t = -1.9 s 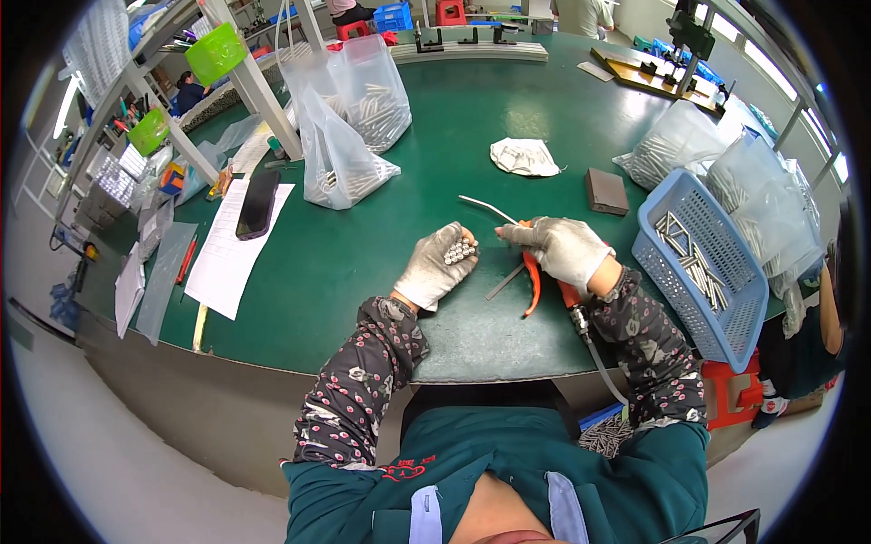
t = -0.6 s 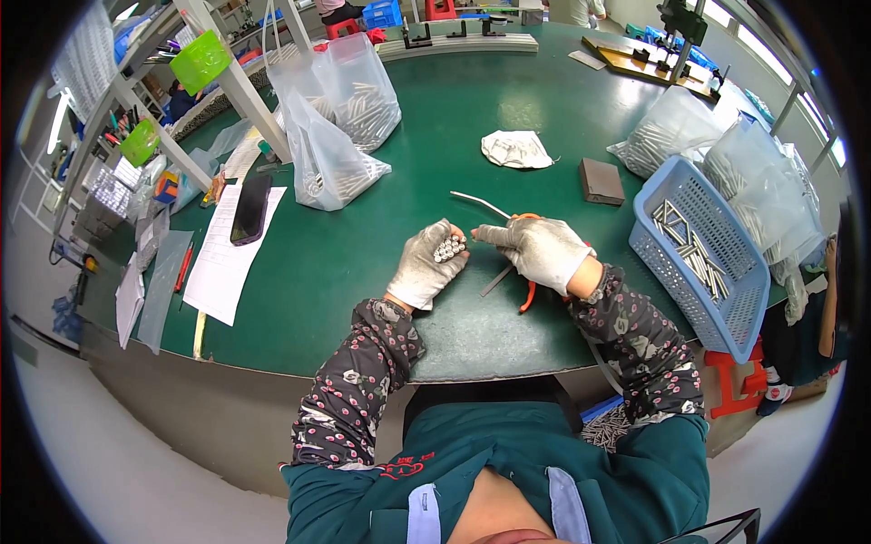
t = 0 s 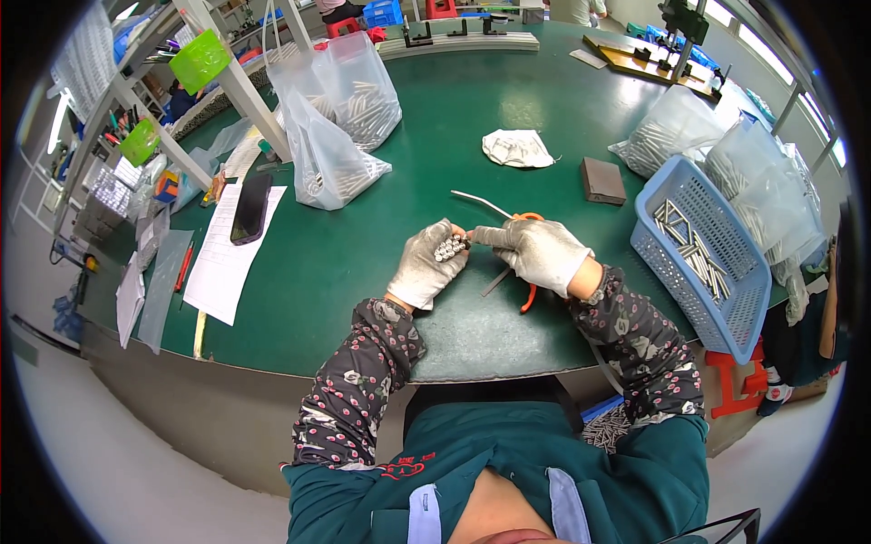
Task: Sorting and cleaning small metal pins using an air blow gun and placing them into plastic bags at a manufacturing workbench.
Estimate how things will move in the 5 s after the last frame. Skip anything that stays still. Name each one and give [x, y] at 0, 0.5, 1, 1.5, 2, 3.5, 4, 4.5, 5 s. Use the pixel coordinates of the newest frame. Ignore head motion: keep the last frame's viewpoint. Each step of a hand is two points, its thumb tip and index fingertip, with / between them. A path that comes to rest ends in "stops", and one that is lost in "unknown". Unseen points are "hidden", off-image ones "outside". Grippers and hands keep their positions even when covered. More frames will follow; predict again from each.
bundle of small metal pins: [450, 248] [448, 245] [438, 251] [438, 241] [435, 240] [434, 242] [446, 252] [435, 236] [443, 239]
left hand: [465, 256]/[462, 241] [464, 257]/[461, 235] [461, 267]/[431, 199] [457, 258]/[416, 191] [455, 256]/[411, 193] [457, 257]/[441, 233] stops
right hand: [501, 253]/[477, 234] [555, 213]/[552, 196] [441, 260]/[442, 235] [453, 238]/[441, 230] [448, 233]/[438, 229] [461, 219]/[451, 223] [450, 214]/[426, 225] [461, 223]/[455, 234] [577, 174]/[596, 157]

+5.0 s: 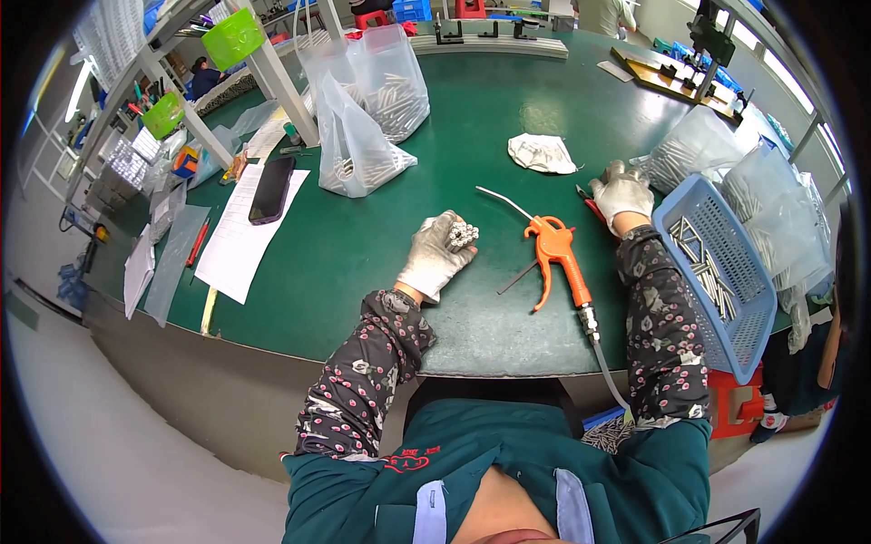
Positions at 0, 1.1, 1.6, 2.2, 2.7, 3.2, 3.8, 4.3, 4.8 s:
bundle of small metal pins: [463, 235] hidden [456, 239] [442, 236] [447, 226] [447, 238] stops
orange air blow gun: [555, 245] [555, 245] [555, 245] [555, 245] [555, 245] [555, 245] [555, 245] [562, 242] [611, 276]
brown sanding block: [622, 188] [473, 237] [633, 200] stops
right hand: [598, 184]/[617, 169] [496, 240]/[475, 209] [483, 248]/[485, 218] [445, 242]/[448, 220] [437, 234]/[446, 222] [498, 192]/[499, 192] [570, 208]/[571, 203] [583, 282]/[597, 276] [630, 319]/[588, 307]

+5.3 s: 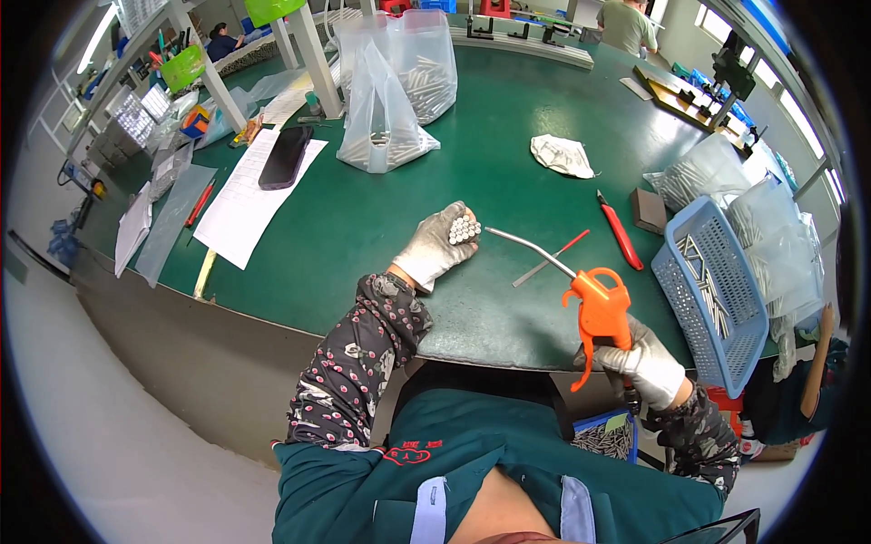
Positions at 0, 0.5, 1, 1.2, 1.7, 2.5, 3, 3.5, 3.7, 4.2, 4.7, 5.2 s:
orange air blow gun: [603, 309] [585, 298] [586, 289] [586, 279] [587, 258] [580, 248] stops
right hand: [595, 355]/[589, 336] [582, 340]/[582, 309] [582, 334]/[578, 309] [583, 318]/[580, 294] [586, 288]/[596, 270] [474, 216]/[471, 209] [486, 208]/[484, 200] [504, 193]/[506, 188] [479, 225]/[475, 220] [472, 230]/[470, 227] [465, 232]/[470, 229] [486, 220]/[480, 222]

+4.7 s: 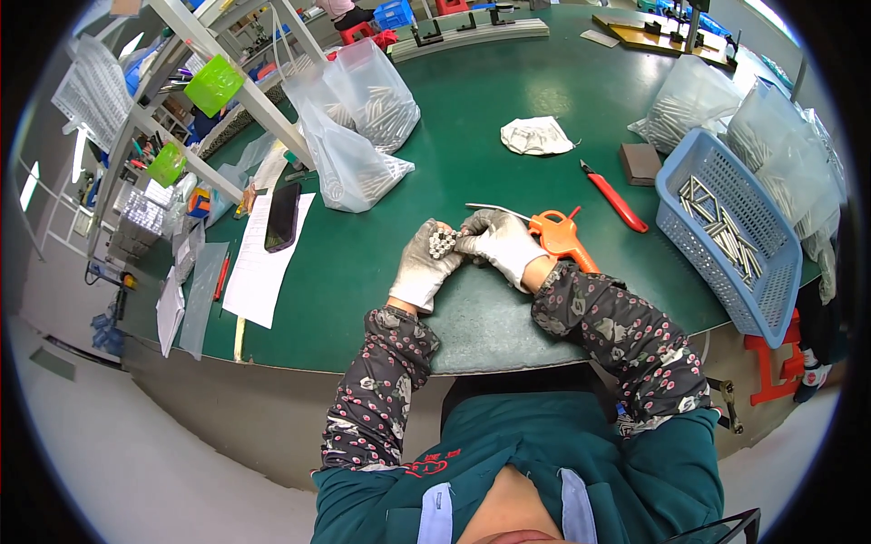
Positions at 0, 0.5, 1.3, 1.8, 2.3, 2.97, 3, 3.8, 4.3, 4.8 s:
right hand: [455, 245]/[461, 239] [469, 228]/[467, 230] [478, 231]/[469, 227] [466, 240]/[466, 240] [464, 245]/[466, 245] [465, 244]/[466, 243] [463, 245]/[465, 243] [462, 224]/[458, 237] [459, 224]/[458, 237] [449, 236]/[458, 230]

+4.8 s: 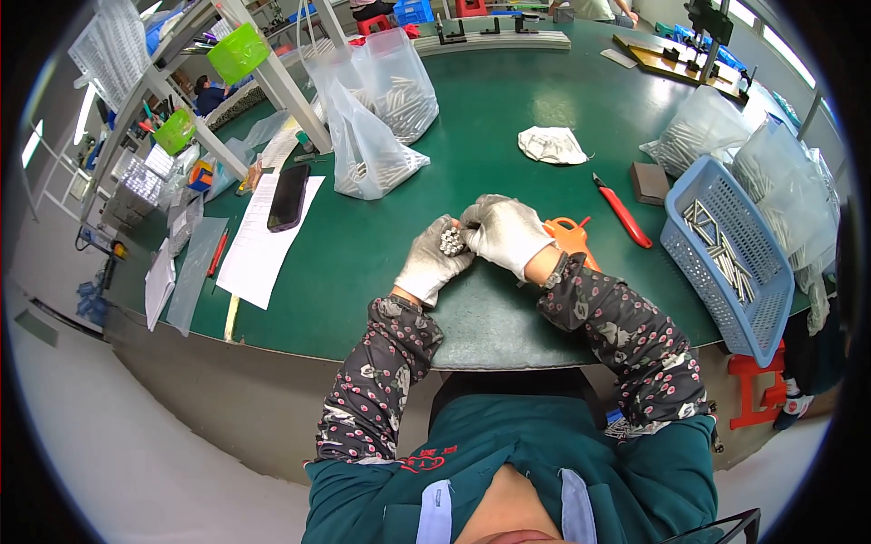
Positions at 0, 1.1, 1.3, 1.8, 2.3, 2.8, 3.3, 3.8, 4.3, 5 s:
brown sanding block: [649, 184] [649, 184] [649, 184] [649, 184] [649, 184] [649, 184] [649, 184] [649, 176] [514, 189] [485, 226]
right hand: [460, 232]/[468, 226] [480, 233]/[482, 229] [482, 231]/[488, 229] [484, 241]/[481, 241] [468, 239]/[471, 240] [539, 194]/[536, 186] [606, 181]/[621, 168] [628, 184]/[645, 167] [530, 228]/[503, 197] [525, 233]/[502, 206]

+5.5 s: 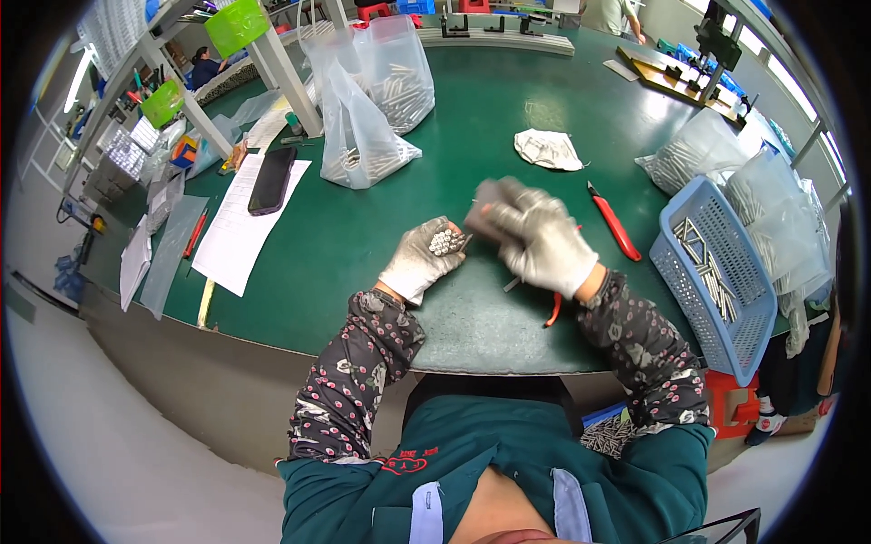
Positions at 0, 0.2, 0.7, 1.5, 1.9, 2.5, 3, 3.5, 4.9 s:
brown sanding block: [495, 212] [511, 224] [490, 237] [478, 245] [510, 207] [483, 232] [568, 201] stops
left hand: [462, 263]/[456, 243] [463, 263]/[460, 244] [464, 262]/[457, 238] [464, 266]/[461, 244] [463, 264]/[461, 240] [462, 259]/[458, 240] [463, 261]/[459, 242] [456, 267]/[448, 226] [425, 252]/[415, 203]
right hand: [516, 249]/[495, 218] [527, 252]/[506, 220] [510, 268]/[491, 233] [512, 252]/[490, 222] [527, 242]/[504, 208] [519, 246]/[499, 217] [559, 221]/[563, 194] [451, 251]/[449, 228] [443, 242]/[451, 237]

